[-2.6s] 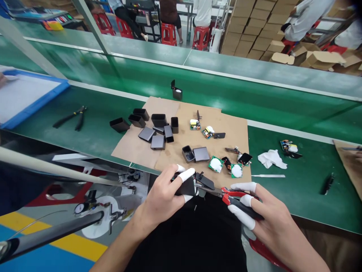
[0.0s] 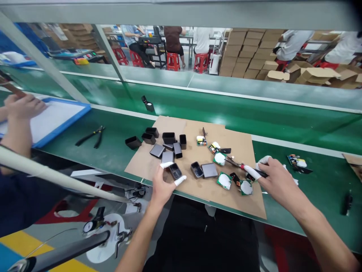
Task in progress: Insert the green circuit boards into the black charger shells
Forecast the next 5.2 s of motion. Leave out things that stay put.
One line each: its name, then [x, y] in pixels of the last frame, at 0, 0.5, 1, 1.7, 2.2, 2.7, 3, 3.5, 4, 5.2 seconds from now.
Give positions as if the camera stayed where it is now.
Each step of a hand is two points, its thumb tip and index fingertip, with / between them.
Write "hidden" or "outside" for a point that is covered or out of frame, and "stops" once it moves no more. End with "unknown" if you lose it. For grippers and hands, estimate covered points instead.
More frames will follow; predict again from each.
red-handled pliers: [242, 166] [255, 169] [226, 168] [195, 156] [259, 138] [336, 198] [331, 201] stops
black charger shell: [175, 172] [173, 179] [154, 175] [147, 157] stops
green circuit board with black cap: [298, 162] [298, 162] [298, 162] [298, 162] [298, 162] [298, 162] [298, 162] [298, 160] [245, 179] [245, 196]
left hand: [184, 175]/[172, 164] [179, 184]/[167, 167] [159, 178]/[144, 168] [150, 164]/[139, 152] [156, 164]/[136, 152] unknown
right hand: [251, 170]/[258, 178] [264, 170]/[266, 172] [233, 179]/[231, 176] [202, 156]/[200, 158] [268, 141]/[267, 142] [339, 206]/[338, 205] [318, 173]/[321, 174] [292, 161]/[301, 163] [237, 195]/[234, 176] [242, 203]/[255, 190]

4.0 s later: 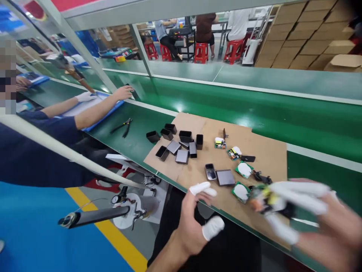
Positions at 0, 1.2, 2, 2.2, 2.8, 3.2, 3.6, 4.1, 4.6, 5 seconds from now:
green circuit board with black cap: [267, 200] [264, 217] [274, 250] [278, 262] [254, 271] [239, 261] [236, 258] [234, 253] [232, 246] [232, 245]
black charger shell: [186, 136] [185, 136] [224, 225] [224, 231] [225, 239] [220, 239] [220, 239] [219, 237] [218, 233] [218, 234]
left hand: [216, 214]/[203, 184] [190, 135]/[181, 129] [228, 259]/[219, 205] [225, 261]/[223, 214] outside/[228, 220] outside/[228, 223] outside/[228, 224] outside/[228, 223] outside/[228, 222] outside/[227, 219]
right hand: [253, 216]/[253, 196] [258, 225]/[278, 215] outside/[279, 224] outside/[288, 234] outside/[267, 252] outside/[251, 246] outside/[245, 245] outside/[243, 242] [225, 265]/[239, 235] [224, 267]/[239, 235]

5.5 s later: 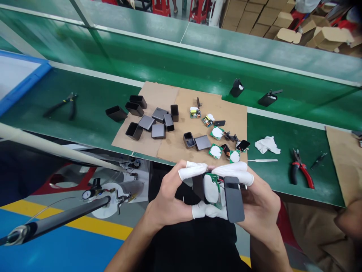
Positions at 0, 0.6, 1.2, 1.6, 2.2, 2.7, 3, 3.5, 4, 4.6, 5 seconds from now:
green circuit board with black cap: [212, 189] [206, 186] [295, 213] [278, 226] [256, 210] [250, 201] [246, 199] [226, 189] [207, 175] [210, 164] [209, 171]
black charger shell: [200, 186] [198, 184] [218, 178] [228, 193] [225, 192] [227, 192] [227, 191] [224, 195] [207, 181] [210, 165] [209, 173]
left hand: [217, 217]/[208, 171] [211, 206]/[203, 169] [219, 201]/[219, 161] [232, 209]/[252, 172] [238, 216]/[255, 173] [249, 231]/[254, 170] [252, 236]/[253, 170] [231, 221]/[215, 161] [189, 165]/[206, 161] [209, 174]/[197, 161] [208, 185]/[194, 168]
right hand: [208, 206]/[219, 178] [203, 203]/[211, 176] [289, 245]/[301, 190] [255, 259]/[313, 207] [241, 224]/[297, 199] [240, 212]/[279, 190] [241, 209]/[269, 187] [227, 217]/[249, 156] [211, 204]/[224, 167] [223, 161]/[217, 153] [219, 161]/[213, 154]

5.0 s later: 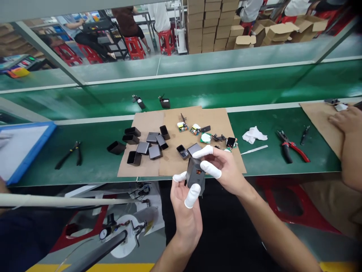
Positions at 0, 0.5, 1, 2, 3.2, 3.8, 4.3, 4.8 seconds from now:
green circuit board with black cap: [196, 173] [196, 173] [180, 170] [181, 168] [182, 169] [179, 168] [179, 169] [188, 163]
black charger shell: [196, 175] [196, 174] [181, 171] [181, 168] [181, 170] [179, 169] [178, 169] [188, 165]
left hand: [196, 184]/[186, 175] [195, 181]/[185, 174] [186, 181]/[170, 169] [172, 179]/[164, 173] [163, 177]/[157, 172] stops
right hand: [198, 163]/[196, 159] [199, 164]/[196, 159] [193, 173]/[192, 161] [182, 178]/[177, 171] [183, 177]/[177, 172] [182, 176]/[175, 168] [179, 177]/[177, 172] [193, 165]/[188, 162]

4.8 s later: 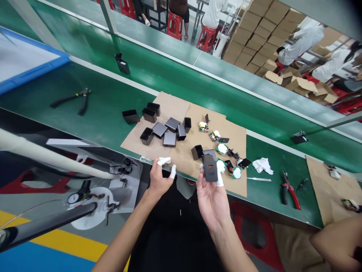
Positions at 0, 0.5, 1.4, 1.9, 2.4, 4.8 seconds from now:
green circuit board with black cap: [210, 165] [203, 166] [189, 167] [198, 166] [195, 165] [183, 172]
black charger shell: [210, 167] [201, 168] [189, 168] [198, 168] [193, 166] [182, 173]
right hand: [216, 169]/[209, 164] [205, 174]/[208, 165] [187, 175]/[186, 169] [207, 168]/[203, 160] [194, 174]/[196, 169] [182, 176]/[182, 173]

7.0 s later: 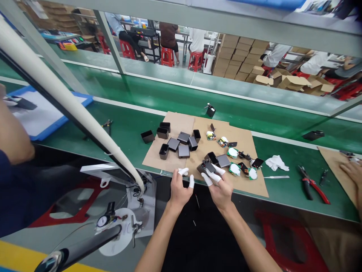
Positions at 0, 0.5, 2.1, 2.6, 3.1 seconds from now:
green circuit board with black cap: [207, 168] [207, 165] [240, 109] stops
black charger shell: [206, 169] [206, 167] [238, 112] stops
left hand: [190, 175]/[188, 170] [189, 174]/[188, 169] [188, 159]/[185, 160] unknown
right hand: [205, 176]/[205, 171] [213, 168]/[212, 162] [264, 103]/[263, 109] unknown

